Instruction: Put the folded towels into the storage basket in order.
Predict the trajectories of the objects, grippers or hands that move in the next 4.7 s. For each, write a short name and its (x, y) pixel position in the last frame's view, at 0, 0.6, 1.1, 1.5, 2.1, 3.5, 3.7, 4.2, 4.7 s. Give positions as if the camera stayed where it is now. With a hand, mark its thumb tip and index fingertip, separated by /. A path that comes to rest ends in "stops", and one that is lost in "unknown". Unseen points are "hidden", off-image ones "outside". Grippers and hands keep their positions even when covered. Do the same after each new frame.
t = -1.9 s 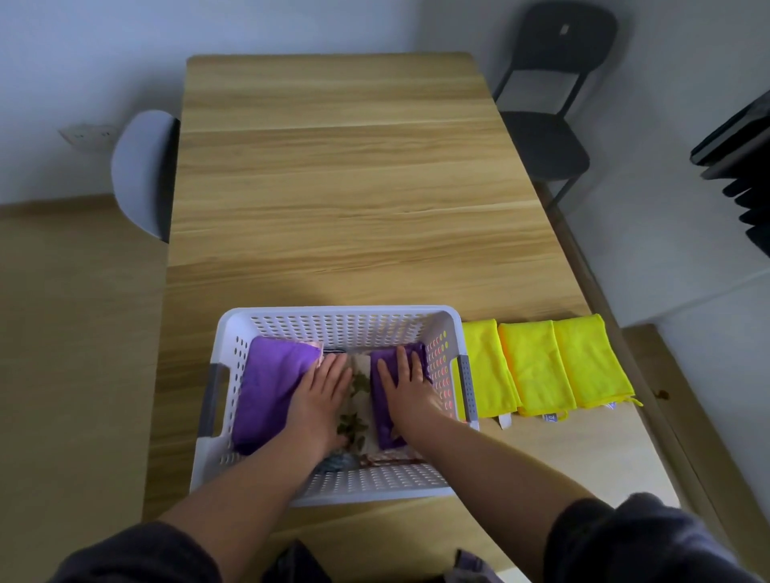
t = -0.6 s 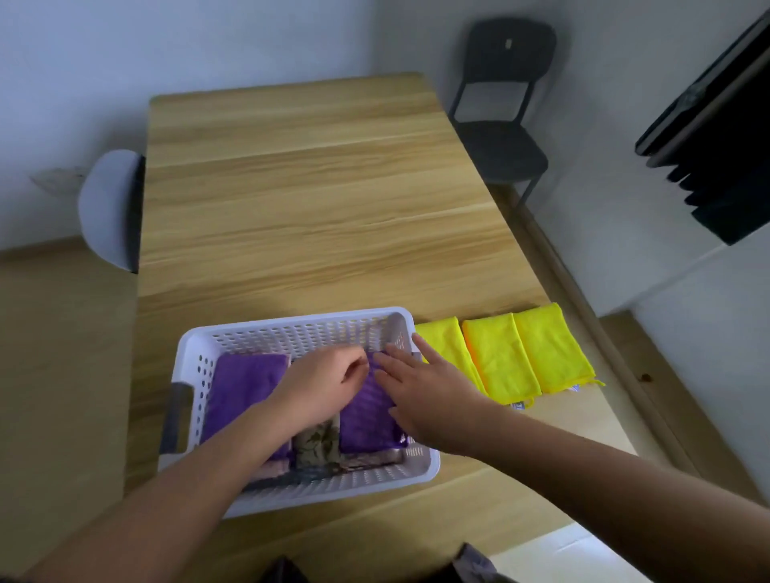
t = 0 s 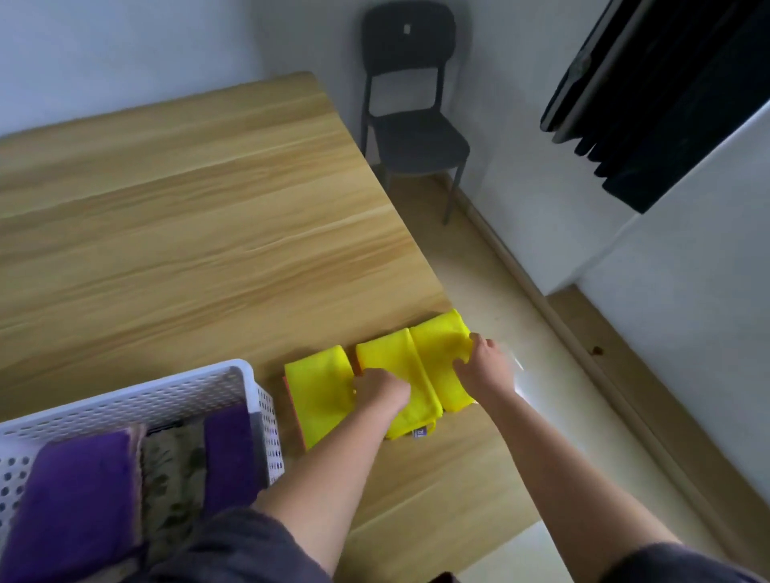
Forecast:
folded yellow towel: (397, 379) (414, 372) (440, 367) (404, 353) outside (67, 531) (135, 491) stops
folded yellow towel: (445, 358) (460, 361) (490, 352) (466, 334) (161, 467) (163, 491) (189, 487) (184, 477) (189, 474)
left hand: (392, 379)/(375, 379) (418, 367)/(402, 365) (432, 370)/(445, 360) (399, 354)/(415, 342) outside/(19, 474) (102, 452)/(119, 468) (173, 470)/(176, 419) (166, 510)/(162, 443) (164, 510)/(160, 445)
right hand: (457, 360)/(471, 338) (466, 359)/(479, 353) (483, 354)/(480, 344) (457, 331)/(443, 324) (172, 448)/(174, 417) (174, 465)/(200, 441) (207, 455)/(227, 431) (205, 450)/(226, 419) (214, 460)/(238, 419)

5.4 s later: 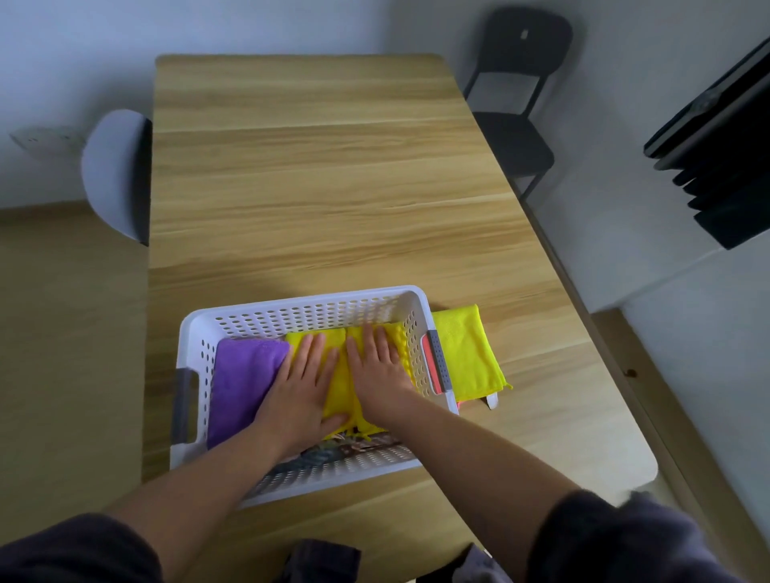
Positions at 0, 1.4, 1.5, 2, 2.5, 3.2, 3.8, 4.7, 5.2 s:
folded yellow towel: (467, 353) (467, 353) (470, 349) (511, 351) (598, 301) (450, 323) (358, 377) (369, 370) (369, 370)
folded pink towel: (432, 364) (432, 364) (433, 336) (474, 358) (529, 312) (364, 334) (233, 394) (355, 395) (389, 379)
left hand: (345, 414)/(329, 353) (484, 351)/(452, 328) (464, 365)/(438, 363) (486, 360)/(482, 365) (537, 300)/(536, 291) (383, 319)/(376, 319) (227, 372)/(224, 378) (346, 358)/(355, 319) (384, 342)/(366, 335)
right hand: (364, 389)/(356, 329) (500, 345)/(500, 345) (480, 348)/(482, 352) (515, 351)/(502, 351) (613, 298)/(540, 305) (454, 312)/(434, 314) (366, 361)/(378, 349) (381, 344)/(343, 356) (407, 335)/(397, 361)

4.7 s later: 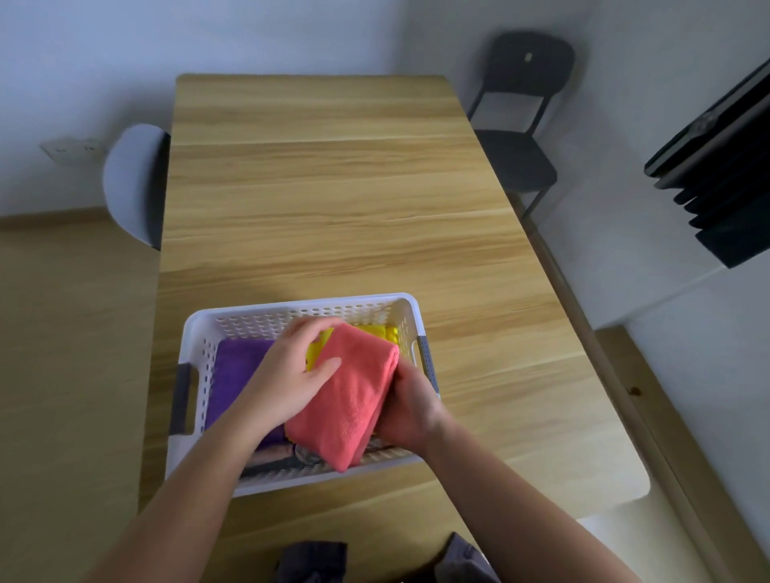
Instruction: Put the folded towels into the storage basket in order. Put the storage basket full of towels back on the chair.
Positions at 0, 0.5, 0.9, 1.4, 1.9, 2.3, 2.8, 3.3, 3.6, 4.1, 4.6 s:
white plastic storage basket: (303, 392) (303, 392) (303, 392) (303, 392) (303, 392) (303, 392) (303, 392) (303, 392) (303, 392) (310, 390) (460, 396)
folded yellow towel: (374, 334) (374, 334) (374, 334) (374, 334) (374, 334) (374, 334) (374, 334) (374, 334) (374, 334) (360, 384) (500, 400)
folded pink towel: (345, 394) (377, 379) (384, 387) (384, 373) (286, 398) (282, 383) (284, 382) (284, 382) (284, 382) (286, 386) (425, 381)
left hand: (338, 359)/(348, 322) (371, 342)/(355, 336) (392, 347)/(385, 342) (380, 319)/(367, 302) (264, 345)/(248, 354) (271, 343)/(243, 342) (313, 385)/(288, 352) (313, 391)/(290, 354) (286, 387)/(285, 354) (222, 395)/(184, 349) (370, 337)/(369, 360)
right hand: (372, 347)/(336, 357) (396, 339)/(386, 363) (414, 321)/(387, 356) (393, 347)/(386, 346) (302, 410)/(307, 403) (298, 393)/(309, 394) (325, 382)/(346, 336) (327, 384)/(343, 339) (357, 374)/(351, 364) (430, 371)/(432, 327) (569, 396)/(561, 377)

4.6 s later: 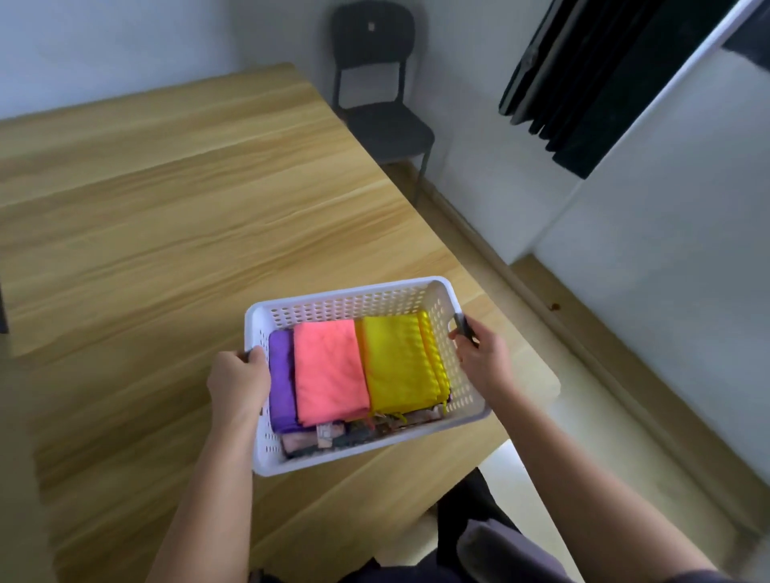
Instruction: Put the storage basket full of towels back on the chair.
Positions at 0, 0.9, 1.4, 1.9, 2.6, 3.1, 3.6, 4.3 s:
white plastic storage basket: (361, 373) (589, 303) (651, 253) (607, 188) (469, 90) (411, 70) (391, 90) (388, 96)
folded yellow towel: (398, 363) (665, 289) (737, 227) (680, 151) (510, 40) (434, 23) (406, 49) (402, 57)
folded pink towel: (330, 370) (560, 290) (628, 244) (588, 183) (455, 88) (400, 68) (380, 88) (377, 95)
left hand: (255, 349)/(263, 371) (515, 248)/(519, 271) (591, 209)/(593, 229) (554, 152)/(551, 173) (423, 60)/(424, 79) (372, 49)/(377, 64) (355, 70)/(360, 83) (354, 82)/(359, 90)
right hand: (459, 337)/(449, 323) (686, 285)/(683, 299) (731, 231)/(736, 243) (675, 159)/(678, 171) (511, 63)/(515, 68) (448, 47)/(446, 53) (423, 68)/(422, 76) (417, 72)/(419, 82)

